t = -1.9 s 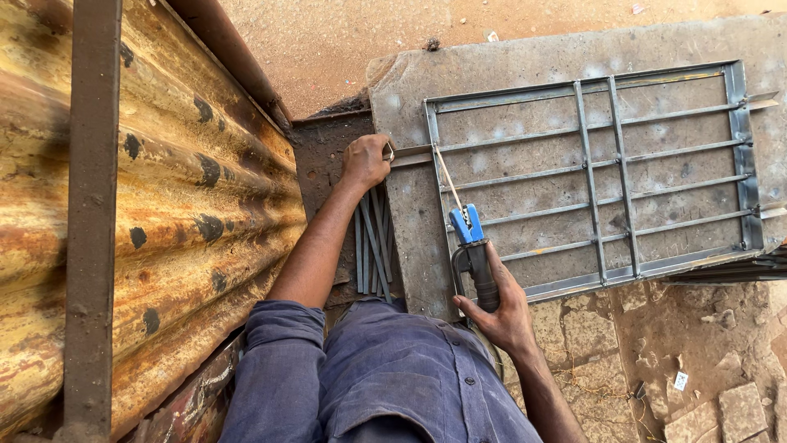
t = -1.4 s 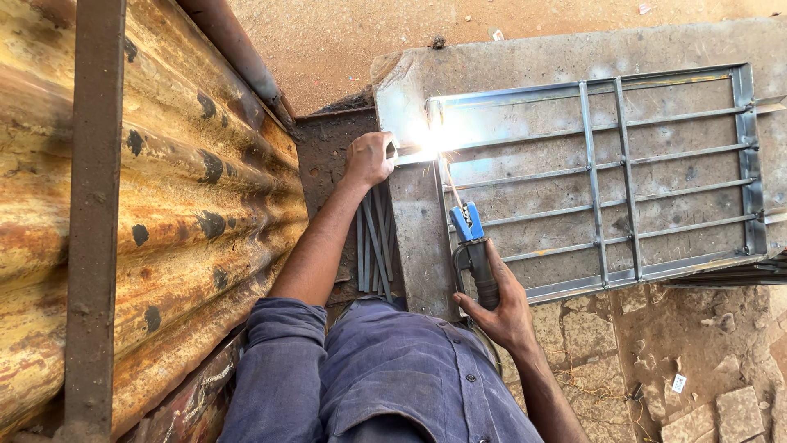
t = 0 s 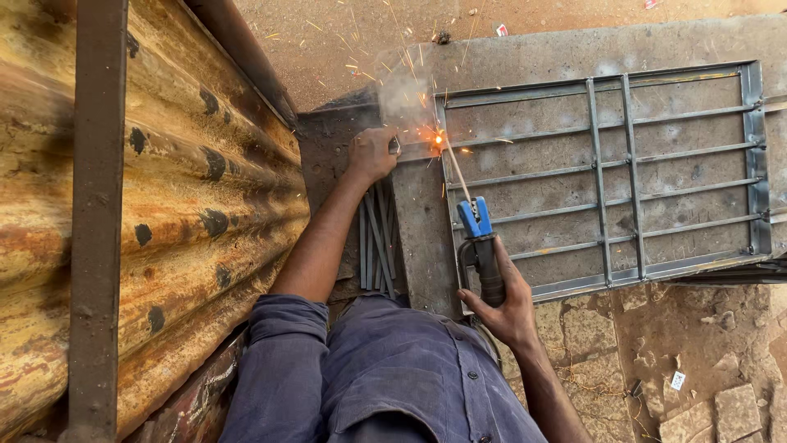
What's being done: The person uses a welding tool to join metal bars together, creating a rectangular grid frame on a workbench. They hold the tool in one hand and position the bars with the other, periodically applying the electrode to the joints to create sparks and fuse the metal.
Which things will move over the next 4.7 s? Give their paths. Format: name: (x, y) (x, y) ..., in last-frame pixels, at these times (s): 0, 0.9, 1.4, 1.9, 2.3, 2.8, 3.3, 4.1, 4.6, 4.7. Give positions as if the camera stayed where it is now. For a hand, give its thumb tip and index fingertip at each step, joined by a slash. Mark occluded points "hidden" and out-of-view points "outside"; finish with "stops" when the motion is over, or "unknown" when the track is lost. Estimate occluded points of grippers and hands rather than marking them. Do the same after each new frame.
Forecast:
blue and black welding electrode holder: (483, 246) (495, 241) (494, 244) (502, 250) (516, 265) (508, 285) (519, 281) (502, 384) (490, 394) (480, 386)
short rusty angle iron piece: (393, 145) hidden hidden (386, 138) (353, 191) (381, 239) (386, 279) (329, 398) (332, 310) (335, 291)
welding cable: hidden hidden hidden (515, 373) (505, 370) (494, 389) (491, 355) outside (447, 441) (436, 435)
left hand: (395, 149)/(394, 142) (400, 149)/(401, 136) (397, 143)/(401, 136) (396, 136)/(386, 134) (351, 167)/(353, 166) (377, 226)/(374, 218) (369, 273)/(370, 265) (315, 411)/(316, 403) (317, 313)/(314, 307) (324, 291)/(319, 287)
right hand: (459, 295)/(499, 237) (469, 290)/(513, 236) (466, 291)/(511, 238) (473, 297)/(521, 245) (489, 311)/(539, 262) (484, 331)/(537, 279) (517, 314)/(546, 270) (512, 407)/(517, 365) (491, 418)/(512, 379) (480, 414)/(503, 375)

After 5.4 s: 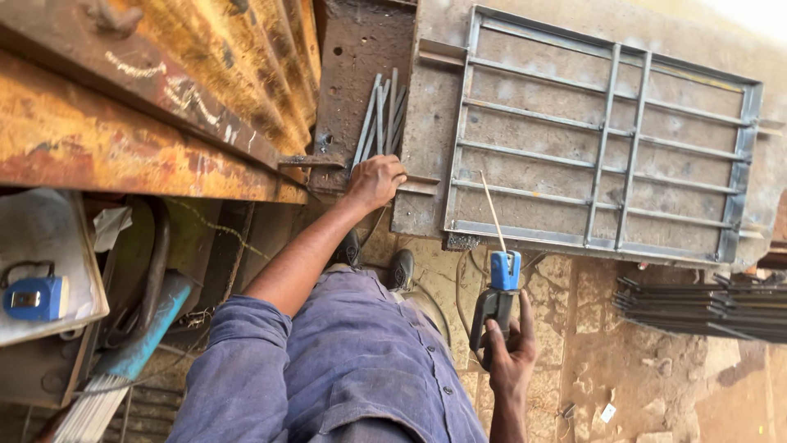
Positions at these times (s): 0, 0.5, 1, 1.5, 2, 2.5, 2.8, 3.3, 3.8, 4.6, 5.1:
blue and black welding electrode holder: (500, 299) (486, 298) (471, 293) (467, 289) (466, 289) (474, 286) (476, 285) (478, 288) (480, 291) (537, 278) (421, 196)
short rusty angle iron piece: (416, 183) (420, 177) (419, 176) (415, 175) (411, 175) (415, 178) (415, 174) (422, 175) (410, 178) (376, 181) (376, 181)
left hand: (404, 177)/(401, 178) (406, 172)/(404, 168) (406, 172)/(404, 168) (402, 172)/(398, 167) (403, 171)/(404, 165) (404, 173)/(401, 171) (407, 188)/(402, 165) (400, 167)/(391, 175) (393, 183)/(386, 162) (362, 174)/(360, 155) (365, 102)/(360, 73)
right hand: (493, 324)/(529, 294) (475, 325)/(508, 291) (463, 319)/(492, 285) (457, 315)/(485, 279) (456, 314)/(484, 278) (466, 313)/(495, 280) (467, 311)/(497, 278) (467, 313)/(500, 281) (469, 316)/(501, 284) (535, 311)/(529, 274) (407, 239)/(443, 191)

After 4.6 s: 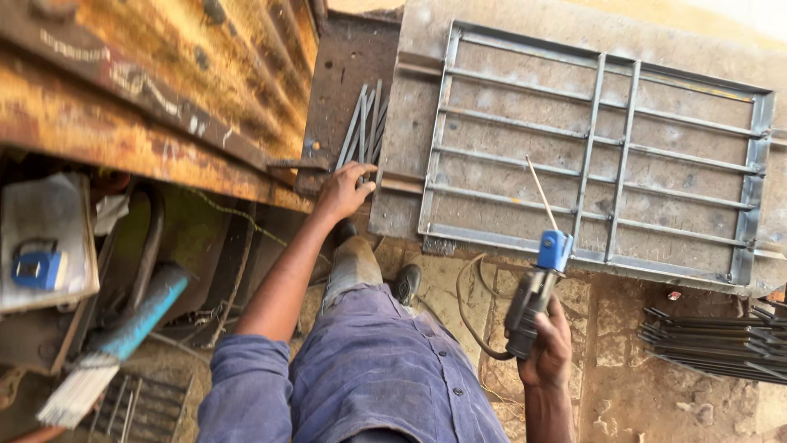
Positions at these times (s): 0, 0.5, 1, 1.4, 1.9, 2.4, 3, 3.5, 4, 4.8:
blue and black welding electrode holder: (541, 284) (423, 201) (384, 182) (376, 171) (397, 184) (419, 196) (374, 173) (374, 163) (376, 164) (372, 158)
welding cable: (467, 326) (459, 320) (449, 313) (442, 308) (461, 422) (466, 441) (410, 272) (404, 259) hidden hidden
left hand: (374, 186)/(373, 169) (378, 120)/(374, 95) (390, 106)/(385, 93) (379, 92)/(365, 82) unknown
right hand: (538, 316)/(534, 281) (409, 242)/(444, 196) (374, 217)/(401, 175) (361, 210)/(388, 171) (395, 192)/(408, 183) (383, 228)/(422, 202) (362, 209)/(387, 167) (362, 194)/(385, 155) (365, 198)/(388, 157) (363, 193)/(384, 150)

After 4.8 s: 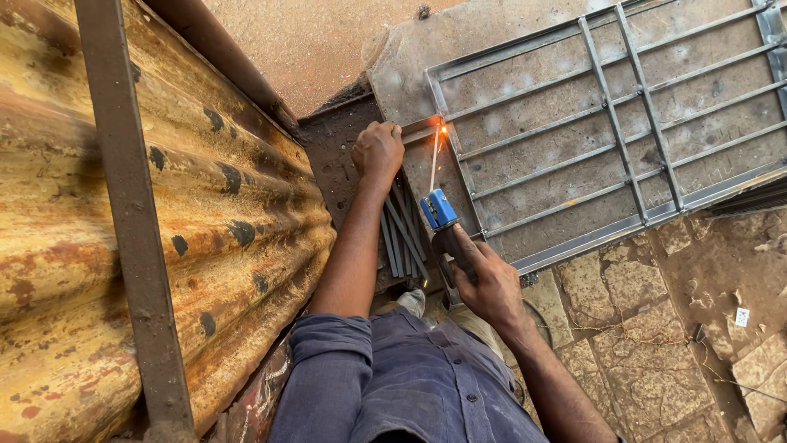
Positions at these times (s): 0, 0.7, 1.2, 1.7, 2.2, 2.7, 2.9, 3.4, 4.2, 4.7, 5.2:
blue and black welding electrode holder: (449, 235) (450, 228) (449, 227) (449, 227) (449, 226) (451, 225) (447, 225) (440, 218) (445, 203) (475, 154) (492, 161)
left hand: (398, 128)/(393, 131) (397, 132)/(390, 136) (398, 131)/(390, 134) (398, 149)/(391, 137) (399, 149)/(392, 133) (403, 149)/(393, 135) (402, 148)/(392, 133) (393, 143)/(390, 139) (399, 144)/(387, 138) stops
right hand: (456, 271)/(459, 223) (454, 262)/(458, 216) (455, 260)/(458, 216) (456, 261)/(457, 216) (457, 261)/(457, 215) (458, 260)/(460, 214) (453, 262)/(459, 215) (441, 252)/(451, 204) (448, 230)/(457, 188) (493, 182)/(497, 147) (507, 187)/(503, 148)

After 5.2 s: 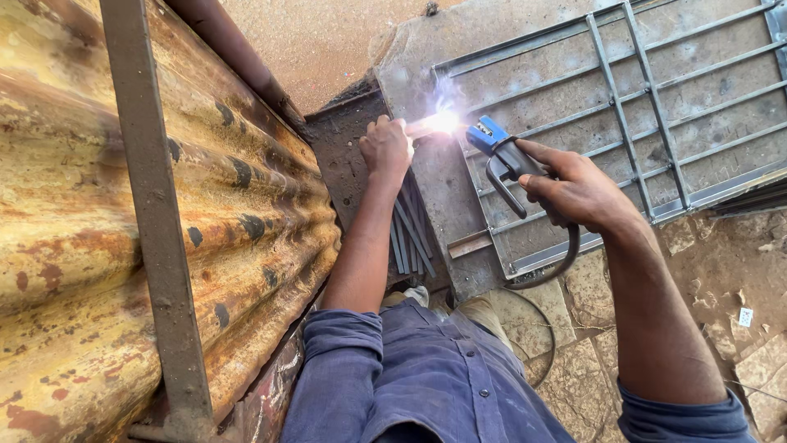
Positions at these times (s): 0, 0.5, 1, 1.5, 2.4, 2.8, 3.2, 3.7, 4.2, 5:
blue and black welding electrode holder: (508, 154) (500, 171) (503, 269) (538, 254) (578, 307) (595, 306) (421, 315) (415, 294) (412, 290) (420, 289)
welding cable: (559, 268) (545, 280) (609, 346) (592, 347) (489, 348) (470, 348) (392, 308) (388, 289) stops
left hand: (405, 140)/(398, 135) (404, 142)/(392, 124) (410, 232)/(403, 211) (417, 219)/(412, 191) (457, 348)/(477, 298) (408, 320)/(408, 314) (382, 306)/(375, 292) (391, 291)/(386, 281) stops
right hand: (524, 181)/(518, 140) (515, 210)/(514, 162) (498, 307)/(515, 259) (541, 281)/(530, 266) (569, 325)/(558, 292) (576, 339)/(580, 303) (421, 348)/(436, 307) (410, 321)/(428, 290) (407, 316)/(425, 286) (420, 315)/(433, 286)

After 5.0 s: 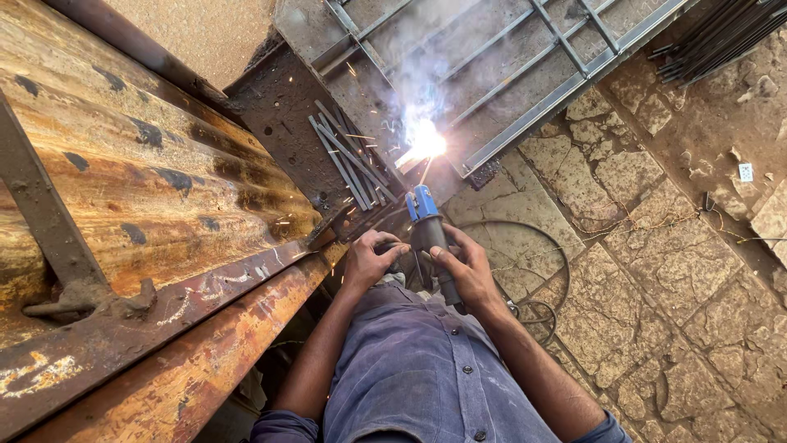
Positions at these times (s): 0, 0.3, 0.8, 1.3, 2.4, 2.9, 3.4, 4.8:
blue and black welding electrode holder: (428, 230) (429, 227) (429, 224) (428, 222) (451, 237) (453, 234) (454, 233) outside
welding cable: (398, 246) (400, 248) (403, 250) (403, 248) (424, 260) (426, 263) (431, 264) (644, 225)
left hand: (406, 249)/(399, 242) (406, 249)/(398, 243) (404, 255)/(394, 248) (404, 252)/(395, 245) (408, 260)/(397, 255) (408, 263)/(397, 256) (412, 264)/(400, 258) (548, 220)/(539, 204)
right hand: (435, 252)/(441, 225) (434, 250)/(440, 222) (433, 245)/(442, 216) (432, 244)/(439, 218) (455, 274)/(467, 225) (461, 267)/(467, 219) (463, 262)/(466, 216) outside

